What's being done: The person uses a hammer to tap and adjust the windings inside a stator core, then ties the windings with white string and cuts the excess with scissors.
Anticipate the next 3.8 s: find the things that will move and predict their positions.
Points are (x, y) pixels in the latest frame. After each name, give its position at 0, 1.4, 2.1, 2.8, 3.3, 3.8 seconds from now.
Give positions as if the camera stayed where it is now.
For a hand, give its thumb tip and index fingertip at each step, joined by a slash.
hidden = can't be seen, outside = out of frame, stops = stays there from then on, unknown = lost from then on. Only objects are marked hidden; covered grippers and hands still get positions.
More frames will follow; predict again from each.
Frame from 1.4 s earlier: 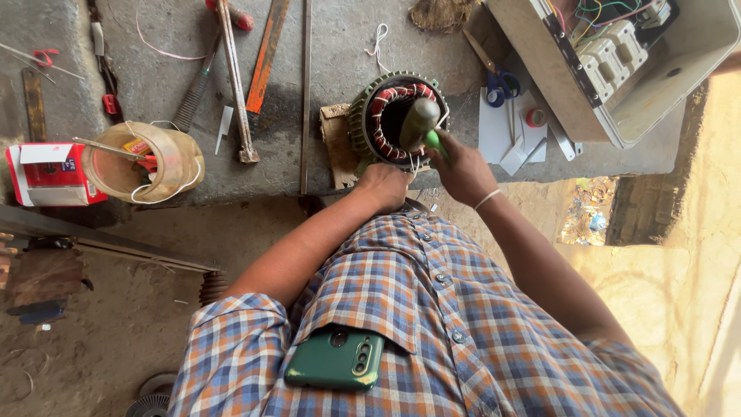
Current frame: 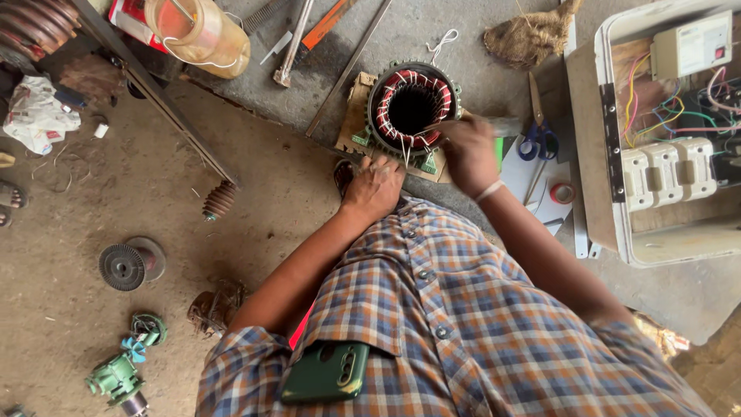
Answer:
white binding string: (406, 153) (415, 171) (424, 148) (427, 149) (423, 165) (437, 134)
left hand: (398, 177)/(397, 176) (412, 146)/(405, 147) (410, 140)/(402, 147) (411, 138)/(400, 145) (408, 141)/(402, 146) (416, 142)/(410, 142)
right hand: (445, 144)/(442, 126) (426, 144)/(439, 140) (436, 119)/(428, 117) (431, 125)/(437, 126) (418, 120)/(429, 124) (422, 142)/(432, 155)

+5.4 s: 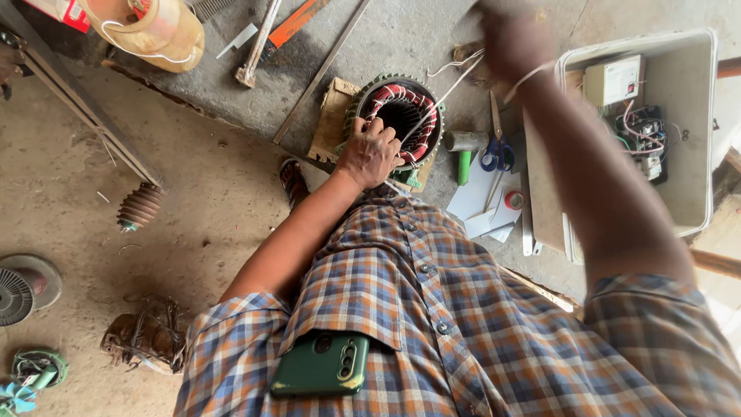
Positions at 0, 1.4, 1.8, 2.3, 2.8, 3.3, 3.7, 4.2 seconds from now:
mallet with green handle: (464, 149) (464, 149) (476, 150) (430, 198) (525, 168) (414, 137) (420, 140) (442, 173)
white binding string: (438, 104) (445, 84) (441, 95) (446, 97) (480, 149) (413, 192) (412, 189) (408, 185)
left hand: (403, 161)/(389, 150) (414, 124)/(408, 137) (407, 138)/(411, 140) (411, 148)/(416, 150) (434, 213)/(449, 220) (402, 230)/(407, 233) (404, 230)/(402, 235) (400, 226)/(394, 223)
right hand: (481, 18)/(475, 15) (467, 135)/(488, 122) (468, 159)/(482, 155) (426, 209)/(434, 205) (506, 192)/(501, 191) (418, 159)/(434, 162) (419, 166)/(434, 168) (433, 198)/(440, 203)

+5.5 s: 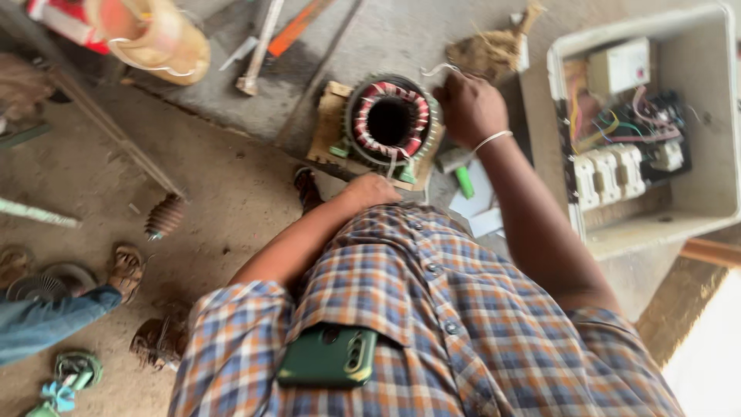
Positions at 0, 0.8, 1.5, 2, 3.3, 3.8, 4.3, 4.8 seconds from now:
white binding string: (391, 167) (401, 175) (416, 197) (440, 160) (375, 208) (343, 181) (343, 196) (345, 197)
left hand: (404, 202)/(407, 200) (402, 211)/(405, 208) (402, 208)/(407, 207) (413, 179)/(412, 183) (340, 169)/(350, 167) (346, 170)/(357, 167) (354, 169)/(347, 166) (355, 165)/(347, 165)
right hand: (435, 92)/(447, 96) (407, 152)/(422, 152) (441, 142)/(439, 141) (431, 186)/(423, 177) (423, 323)/(431, 319) (384, 190)/(383, 182) (359, 192)/(366, 190) (355, 192)/(359, 193)

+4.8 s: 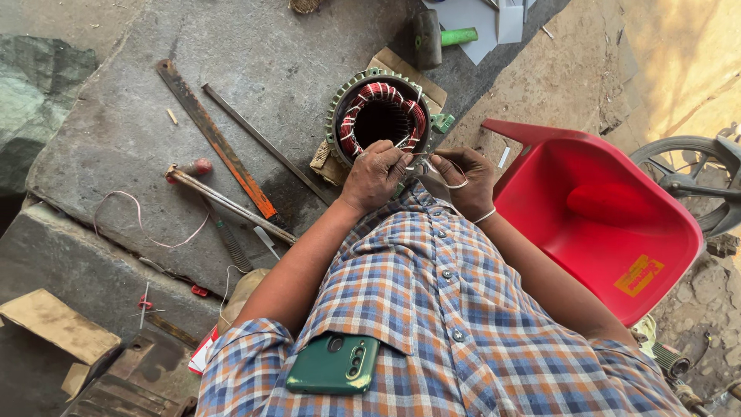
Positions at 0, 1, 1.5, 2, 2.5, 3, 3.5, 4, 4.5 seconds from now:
white binding string: (438, 174) (430, 167) (426, 166) (436, 154) (426, 154) (423, 106) (337, 116) (293, 111) (424, 76)
left hand: (410, 156)/(405, 162) (416, 161)/(409, 165) (418, 162)/(410, 167) (414, 159)/(409, 162) (449, 113)/(469, 85) (380, 111)/(378, 100) (257, 99)/(250, 96) (380, 114)/(377, 116) (406, 71)/(403, 73)
right hand: (433, 161)/(435, 156) (443, 147)/(447, 146) (435, 140)/(445, 141) (429, 137)/(437, 132) (433, 122)/(425, 107) (427, 123)/(417, 125) (431, 121)/(420, 124) (439, 122)/(423, 122) (462, 65)/(444, 56)

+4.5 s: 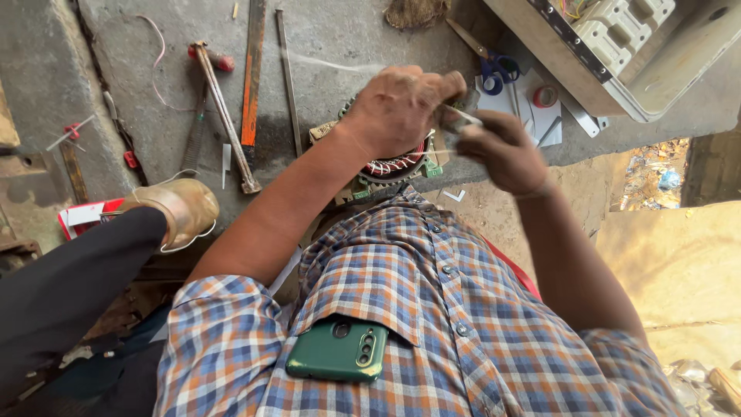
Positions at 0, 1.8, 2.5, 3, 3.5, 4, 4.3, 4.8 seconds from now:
white binding string: (446, 127) (481, 201) (466, 198) (465, 191) (466, 191) (467, 192) (472, 194) (453, 186)
thin copper wire needle: hidden hidden hidden hidden (482, 175) (481, 176) (481, 182) (469, 163)
left hand: (436, 111)/(432, 113) (445, 166)/(455, 159) (473, 156)/(466, 149) (459, 140)/(447, 138) (461, 142)/(447, 143) (451, 158)/(445, 156) (453, 165)/(449, 165) (458, 156)/(447, 155)
right hand: (479, 141)/(471, 126) (562, 245)/(556, 247) (498, 193)/(495, 181) (496, 192)/(500, 178) (507, 187)/(511, 183) (510, 193)/(509, 189) (510, 190)/(510, 188) (480, 175)/(485, 167)

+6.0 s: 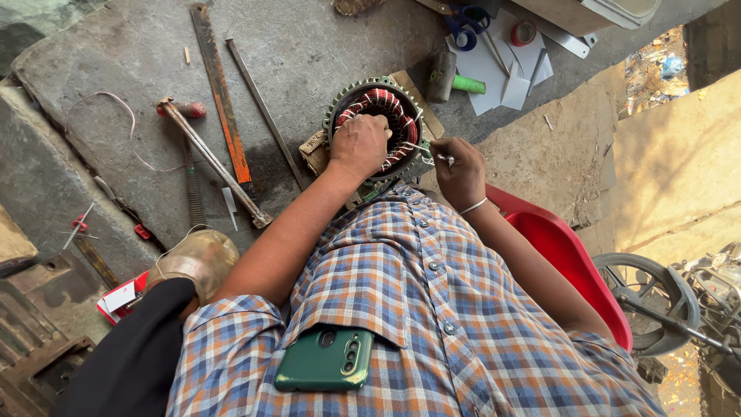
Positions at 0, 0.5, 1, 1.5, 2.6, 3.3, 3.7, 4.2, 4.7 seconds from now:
white binding string: (419, 151) (414, 148) (265, 117) (315, 112) (295, 111) (303, 109) (345, 110) (397, 112) (450, 110)
right hand: (432, 148)/(433, 145) (422, 142)/(427, 131) (415, 146)/(419, 142) (416, 147)/(419, 143) (429, 131)/(428, 129) (429, 126)/(429, 126) (409, 114)/(401, 107) (429, 110)/(427, 101) (428, 68)/(442, 84)

